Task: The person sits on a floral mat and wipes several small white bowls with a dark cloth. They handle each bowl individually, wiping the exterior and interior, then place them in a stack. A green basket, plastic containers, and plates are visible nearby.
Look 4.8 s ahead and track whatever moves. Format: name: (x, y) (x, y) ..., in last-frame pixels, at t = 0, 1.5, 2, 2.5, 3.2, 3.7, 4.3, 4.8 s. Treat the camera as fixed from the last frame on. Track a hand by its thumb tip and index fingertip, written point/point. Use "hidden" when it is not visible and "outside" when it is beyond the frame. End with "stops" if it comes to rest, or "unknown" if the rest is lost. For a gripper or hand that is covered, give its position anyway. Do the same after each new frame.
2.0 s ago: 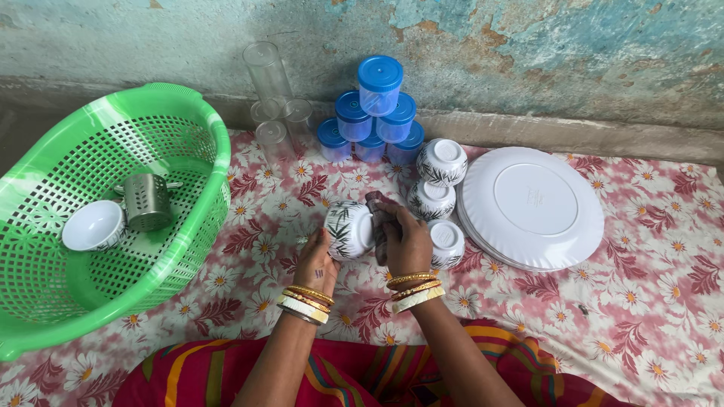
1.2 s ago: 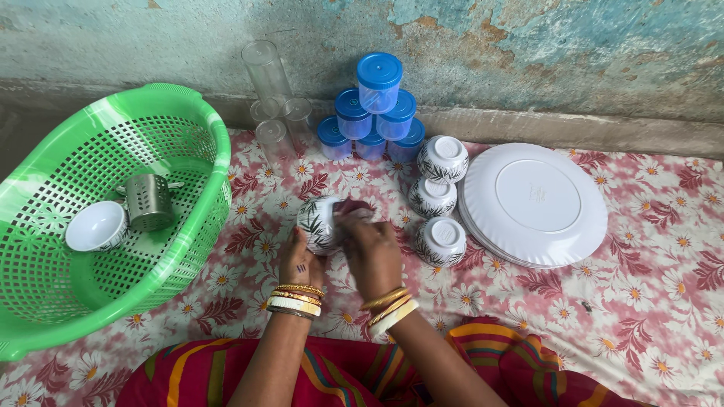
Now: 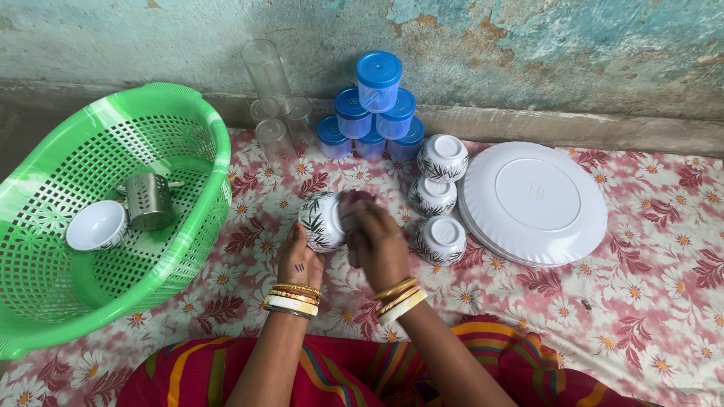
white bowl with leaf pattern: (325, 222) (330, 229) (351, 228) (331, 227) (325, 223) (325, 214) (325, 223) (329, 230)
dark checked cloth: (356, 211) (338, 217) (374, 259) (334, 217) (344, 208) (362, 225) (343, 208) (337, 219)
left hand: (298, 225)/(310, 212) (307, 221)/(322, 213) (319, 226)/(338, 218) (304, 220)/(328, 215) (303, 220)/(330, 215) (285, 219)/(320, 212) stops
right hand: (356, 234)/(356, 209) (336, 249)/(335, 225) (380, 220)/(375, 216) (336, 250)/(314, 229) (343, 250)/(324, 213) (361, 234)/(365, 194) (347, 242)/(336, 211) (328, 264)/(307, 232)

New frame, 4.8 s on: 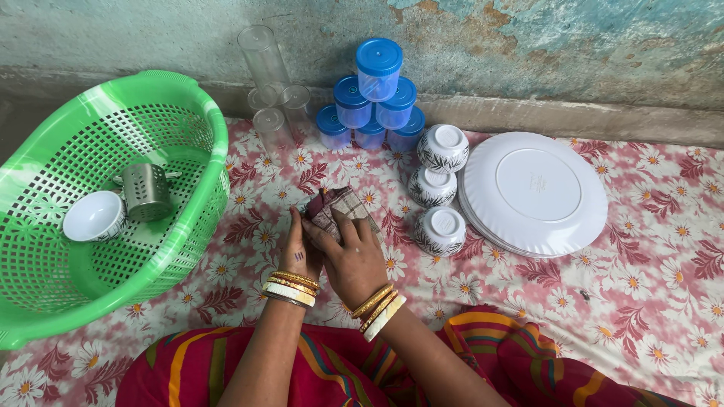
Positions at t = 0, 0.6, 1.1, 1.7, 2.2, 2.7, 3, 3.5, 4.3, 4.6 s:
white bowl with leaf pattern: (329, 220) (322, 218) (347, 230) (344, 226) (342, 222) (332, 230) (340, 239) (330, 239) (317, 239) (337, 233)
dark checked cloth: (337, 209) (345, 202) (365, 204) (345, 205) (370, 237) (336, 213) (368, 241) (331, 219) (377, 229) (382, 217)
left hand: (289, 209)/(320, 204) (296, 209)/(317, 202) (349, 231)/(352, 216) (293, 206)/(336, 218) (301, 211)/(336, 208) (289, 210)/(330, 208) (297, 206)/(337, 223) (307, 205)/(320, 211) (342, 262)/(338, 241) (334, 231)/(336, 223)
right hand: (328, 255)/(307, 222) (347, 242)/(336, 206) (371, 223)/(359, 199) (330, 247)/(319, 220) (379, 213)/(375, 198) (340, 248)/(334, 214) (365, 216)/(365, 201) (344, 237)/(338, 204) (394, 210)/(399, 197) (385, 210)/(395, 186)

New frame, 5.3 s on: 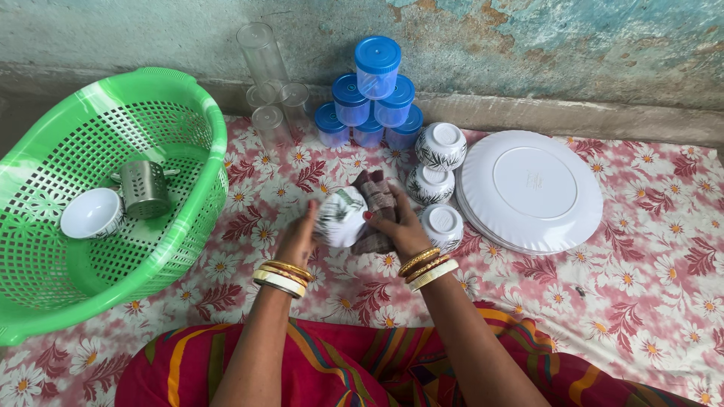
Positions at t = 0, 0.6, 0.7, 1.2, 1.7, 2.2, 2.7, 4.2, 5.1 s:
white bowl with leaf pattern: (342, 217) (284, 201) (268, 207) (345, 223) (335, 225) (324, 237) (351, 221) (379, 213) (390, 193)
dark checked cloth: (374, 211) (382, 202) (383, 204) (369, 263) (359, 266) stops
small green sticker strip: hidden hidden hidden hidden hidden hidden (352, 223) (368, 225) (303, 197)
left hand: (311, 203)/(325, 225) (245, 201)/(259, 193) (231, 203)/(245, 198) (358, 238)/(359, 232) (352, 234)/(352, 227) (345, 234)/(345, 230) (335, 225)/(337, 223) (361, 230)/(356, 227) (286, 203)/(285, 205)
right hand: (371, 219)/(384, 186) (380, 206)/(394, 169) (383, 213)/(394, 176) (376, 218)/(375, 218) (360, 232)/(356, 203) (353, 243)/(341, 214) (356, 244)/(364, 201) (357, 237)/(398, 191) (376, 213)/(407, 176)

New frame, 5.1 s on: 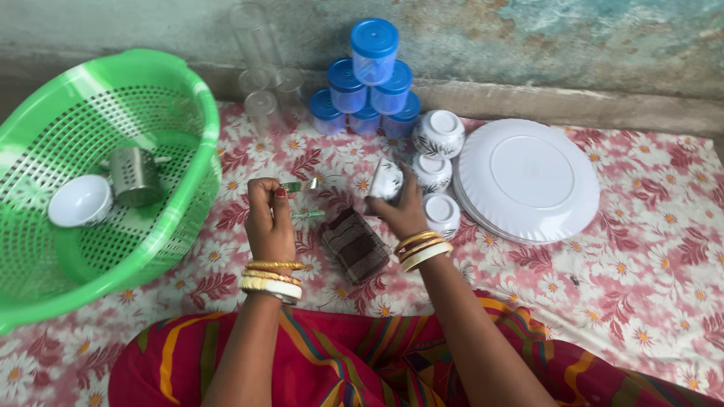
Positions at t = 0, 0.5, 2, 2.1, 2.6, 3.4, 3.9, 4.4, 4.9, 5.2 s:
white bowl with leaf pattern: (387, 182) (378, 194) (392, 200) stops
dark checked cloth: (355, 245) (355, 245) (364, 257) (369, 261) (410, 267) stops
small green sticker strip: (299, 185) (301, 195) (297, 206) (297, 210) (325, 226) (312, 226) stops
left hand: (281, 192)/(280, 193) (285, 196)/(283, 196) (285, 206)/(285, 203) (291, 208)/(293, 205) (319, 226)/(325, 223) (292, 227)/(293, 226) (286, 224)/(285, 225) (308, 208)/(307, 209) (295, 220)/(296, 217) (289, 225)/(290, 225)
right hand: (372, 203)/(404, 165) (392, 201)/(395, 184) (360, 256)/(365, 249) (366, 271)/(370, 263) (347, 232)/(348, 231) (326, 226)/(329, 228) (328, 218)/(330, 220) (316, 218)/(318, 215) (328, 218)/(327, 220) (325, 218)/(326, 220)

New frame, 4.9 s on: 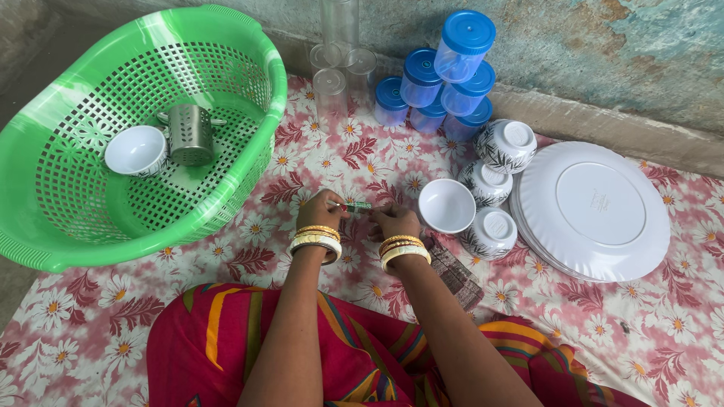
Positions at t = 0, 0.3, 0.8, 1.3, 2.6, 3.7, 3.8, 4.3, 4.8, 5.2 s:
left hand: (340, 207)/(341, 204) (333, 210)/(333, 210) (330, 204)/(332, 205) (327, 203)/(322, 200) (334, 209)/(327, 209) (345, 217)/(346, 197) (350, 219)/(353, 205) (348, 228)/(341, 205) (345, 228)/(337, 204) (334, 228)/(328, 199)
right hand: (373, 212)/(372, 213) (371, 211)/(371, 213) (372, 214)/(387, 207) (370, 215)/(386, 199) (370, 240)/(359, 210) (357, 243)/(357, 220) (361, 244)/(359, 218) (364, 238)/(361, 215) (366, 240)/(370, 209) (381, 235)/(372, 206)

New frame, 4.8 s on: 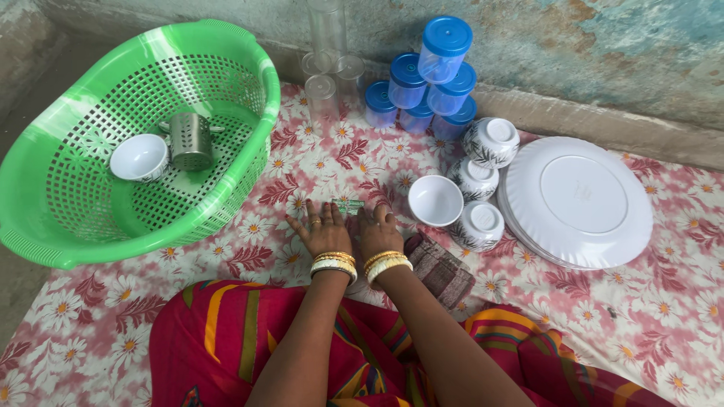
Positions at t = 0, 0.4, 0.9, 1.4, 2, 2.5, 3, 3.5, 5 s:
dark checked cloth: (438, 271) (438, 271) (438, 271) (438, 271) (438, 271) (438, 271) (438, 271) (430, 268) (436, 206)
left hand: (337, 226)/(329, 204) (327, 226)/(320, 199) (333, 220)/(322, 197) (332, 229)/(325, 207) (332, 226)/(324, 206) (326, 221)/(327, 208) (318, 220)/(306, 195) (328, 224)/(326, 209) (328, 221)/(323, 209)
right hand: (358, 237)/(361, 207) (372, 232)/(363, 205) (359, 238)/(361, 200) (366, 240)/(361, 199) (364, 233)/(362, 208) (376, 241)/(365, 214) (381, 241)/(368, 209) (399, 278)/(396, 244) (421, 222)/(418, 199)

